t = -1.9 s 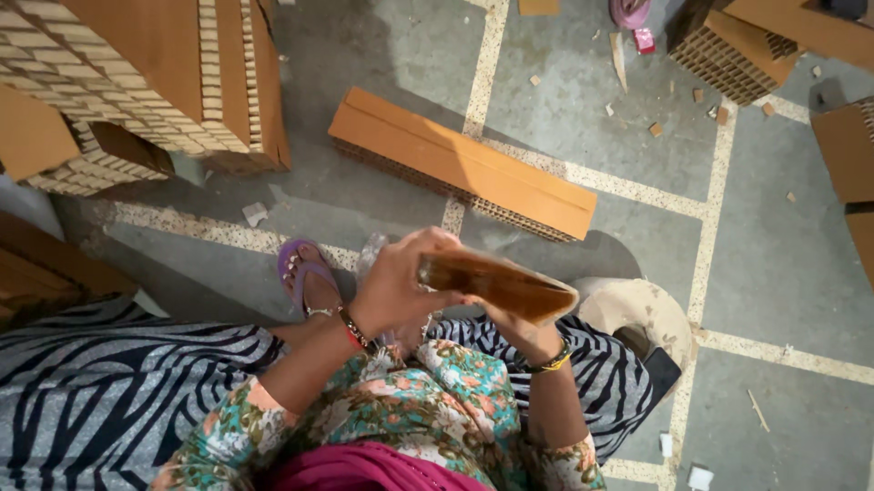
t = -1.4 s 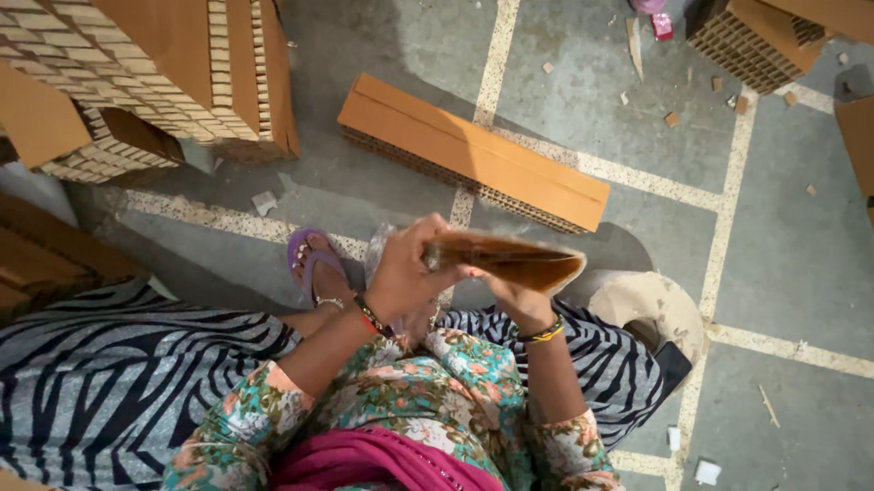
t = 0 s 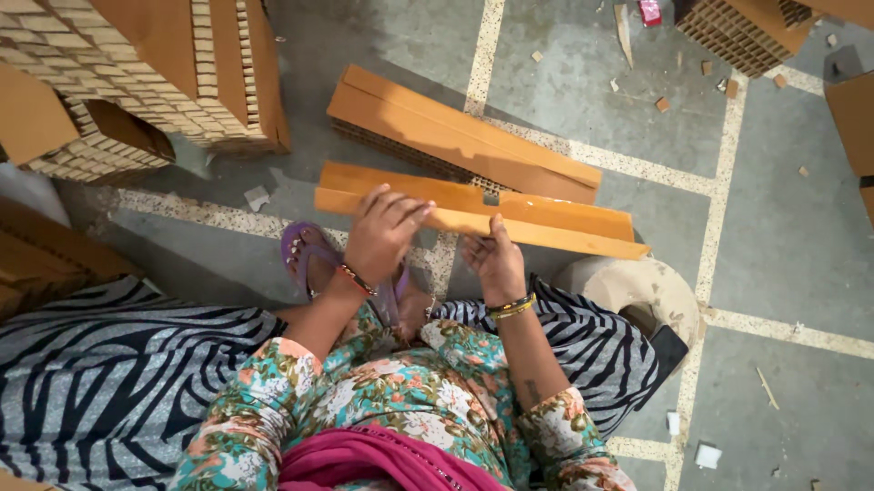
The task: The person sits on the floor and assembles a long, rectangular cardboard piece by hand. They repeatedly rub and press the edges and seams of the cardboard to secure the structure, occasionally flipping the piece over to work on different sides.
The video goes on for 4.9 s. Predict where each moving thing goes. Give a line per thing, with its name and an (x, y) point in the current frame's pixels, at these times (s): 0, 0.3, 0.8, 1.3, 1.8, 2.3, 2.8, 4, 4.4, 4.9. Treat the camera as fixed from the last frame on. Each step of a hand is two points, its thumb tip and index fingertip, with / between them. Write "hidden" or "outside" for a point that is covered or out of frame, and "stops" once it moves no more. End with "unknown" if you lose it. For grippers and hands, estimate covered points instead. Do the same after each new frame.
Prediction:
folded orange cardboard cover strip: (478, 214) (463, 200) (462, 176) (464, 150) (464, 145) (458, 179) (450, 197) (445, 196) (450, 193) (455, 195)
long honeycomb cardboard block: (463, 138) (463, 138) (463, 138) (464, 133) (471, 109) (458, 168) (456, 193) (446, 184) (449, 158) (455, 179)
left hand: (411, 225)/(427, 202) (396, 204)/(407, 179) (404, 165)/(413, 144) (427, 170)/(441, 98) (433, 164)/(440, 103) (432, 203)/(424, 135) (332, 163)/(333, 138) (388, 198)/(376, 145) (456, 223)/(451, 168) (449, 229)/(452, 169)
right hand: (501, 221)/(480, 228) (498, 234)/(514, 201) (506, 212)/(511, 187) (499, 203)/(516, 169) (492, 189)/(522, 129) (491, 225)/(513, 162) (603, 201)/(592, 191) (485, 209)/(507, 182) (458, 194)/(481, 171) (464, 202)/(484, 176)

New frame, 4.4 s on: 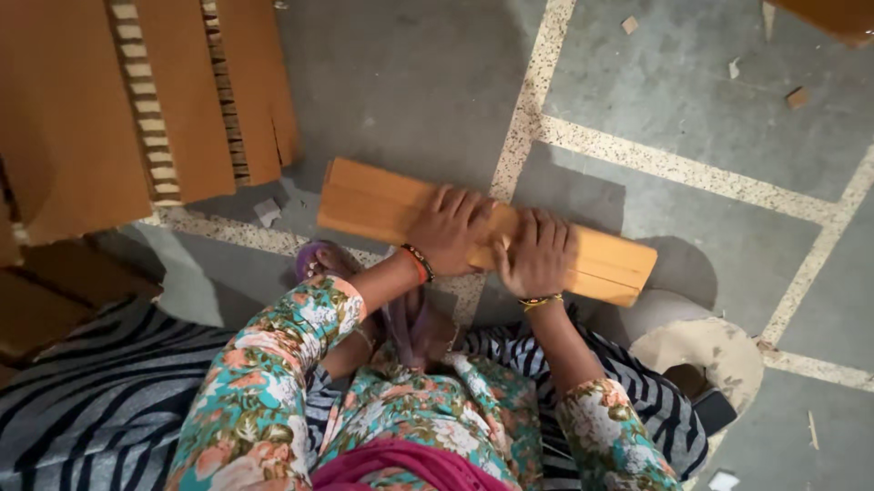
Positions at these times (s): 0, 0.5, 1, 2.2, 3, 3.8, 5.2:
left hand: (490, 265)/(489, 199) (481, 268)/(491, 201) (390, 249)/(390, 172) (462, 256)/(463, 195) (425, 204)/(429, 177) (373, 174)/(367, 171) (462, 221)/(452, 195)
right hand: (495, 239)/(527, 210) (501, 244)/(529, 213) (585, 266)/(611, 238) (459, 222)/(482, 195) (504, 222)/(520, 202) (632, 247)/(627, 238) (500, 227)/(504, 215)

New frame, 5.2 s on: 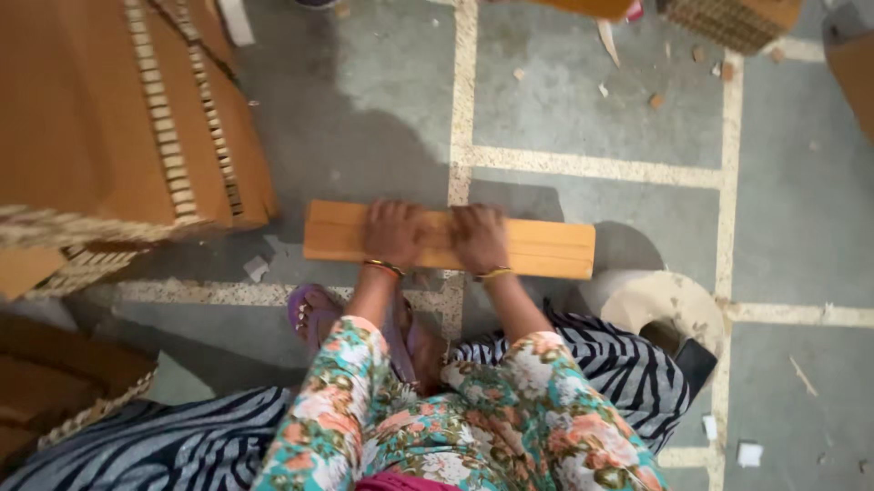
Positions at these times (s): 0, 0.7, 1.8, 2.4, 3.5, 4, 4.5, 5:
left hand: (427, 226)/(415, 209) (336, 198)/(334, 199) (449, 218)/(438, 209) (436, 226)/(428, 213) (351, 204)/(341, 201) (474, 216)/(465, 210) (476, 207)/(467, 205) (375, 199)/(365, 203)
right hand: (461, 228)/(463, 219) (556, 212)/(556, 213) (443, 215)/(452, 214) (449, 226)/(453, 221) (557, 222)/(558, 216) (479, 214)/(479, 213) (482, 205)/(482, 208) (546, 221)/(552, 215)

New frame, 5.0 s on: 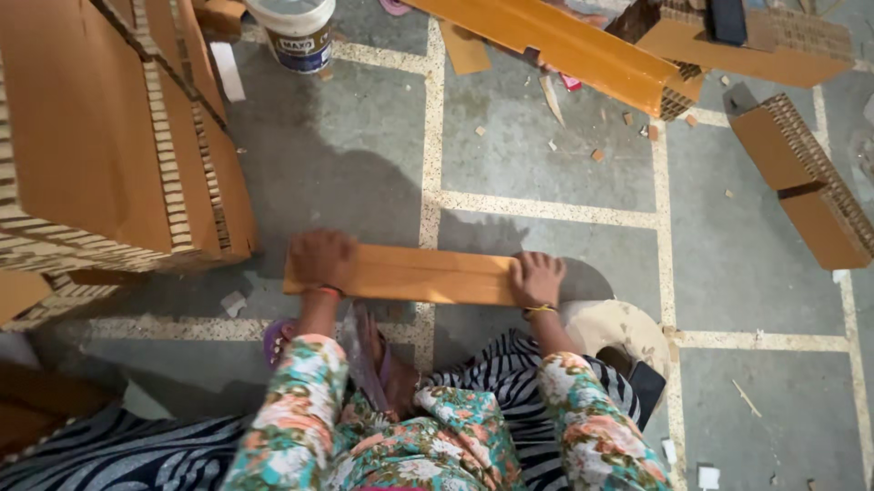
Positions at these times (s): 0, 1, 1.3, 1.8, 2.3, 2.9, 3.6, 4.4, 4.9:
folded orange cardboard cover strip: (423, 276) (417, 272) (416, 275) (415, 270) (420, 274) (413, 274) (413, 276) (417, 270) (404, 276)
long honeycomb cardboard block: (423, 276) (417, 272) (416, 275) (415, 270) (420, 274) (413, 274) (413, 276) (417, 270) (404, 276)
left hand: (352, 240)/(342, 243) (340, 236)/(328, 241) (400, 260)/(389, 244) (400, 259)/(393, 241) (369, 259)/(361, 243) (310, 242)/(314, 236) (336, 255)/(325, 243) (425, 256)/(414, 243) (317, 240)/(307, 245)
right hand: (509, 263)/(514, 258) (504, 257)/(507, 246) (404, 260)/(408, 246) (398, 257)/(407, 243) (419, 262)/(423, 248) (508, 257)/(509, 253) (490, 260)/(494, 257) (419, 255)/(423, 247) (510, 263)/(512, 261)

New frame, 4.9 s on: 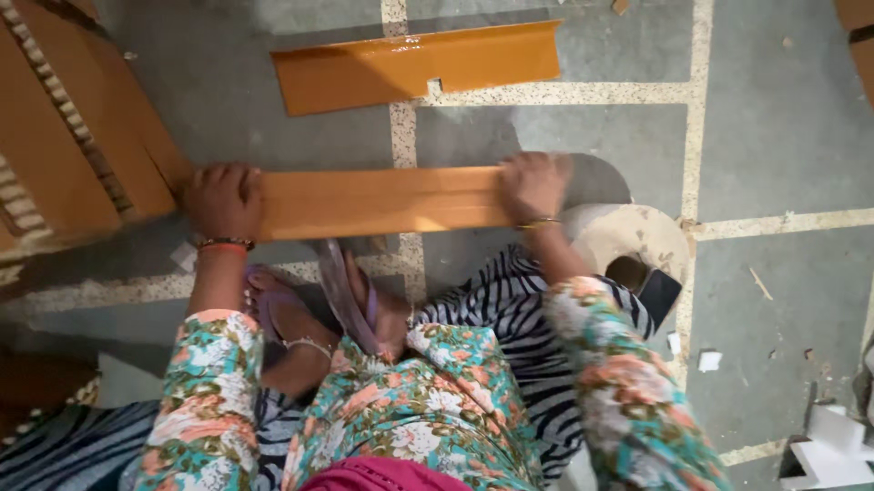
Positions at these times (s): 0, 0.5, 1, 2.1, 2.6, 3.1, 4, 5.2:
folded orange cardboard cover strip: (378, 202) (393, 202) (391, 196) (396, 199) (384, 199) (406, 194) (409, 205) (404, 201)
long honeycomb cardboard block: (378, 202) (393, 202) (391, 196) (396, 199) (384, 199) (406, 194) (411, 211) (404, 207)
left hand: (259, 170)/(250, 178) (243, 174)/(247, 177) (257, 170)/(244, 170) (356, 190)/(347, 168) (262, 194)/(255, 169) (229, 183)/(231, 179) (225, 173)/(238, 191) (389, 175)/(382, 178)
right hand: (506, 170)/(509, 165) (559, 159)/(551, 164) (526, 172)/(532, 162) (383, 188)/(389, 165) (501, 180)/(507, 160) (580, 169)/(577, 183) (579, 178)/(575, 185) (398, 179)/(405, 173)

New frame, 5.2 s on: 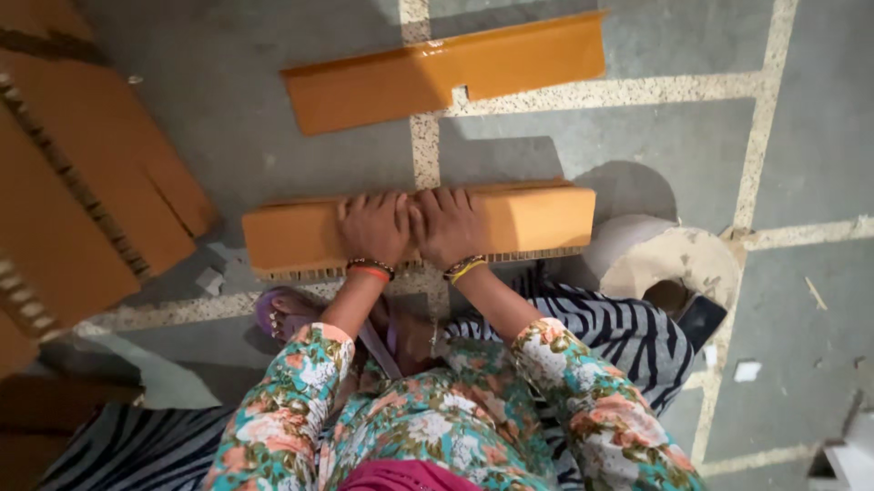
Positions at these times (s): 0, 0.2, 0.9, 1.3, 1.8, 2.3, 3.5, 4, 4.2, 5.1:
left hand: (403, 197)/(397, 197) (402, 193)/(395, 193) (309, 208)/(297, 206) (307, 209)/(293, 203) (321, 208)/(304, 206) (416, 205)/(403, 192) (318, 195)/(312, 211) (337, 192)/(326, 195) (395, 194)/(380, 196) (415, 192)/(411, 191)
right hand: (413, 208)/(420, 199) (412, 204)/(421, 197) (539, 201)/(537, 192) (547, 196)/(546, 187) (529, 204)/(528, 194) (415, 207)/(415, 194) (527, 192)/(529, 187) (524, 196)/(528, 191) (479, 193)/(487, 185) (418, 201)/(425, 198)

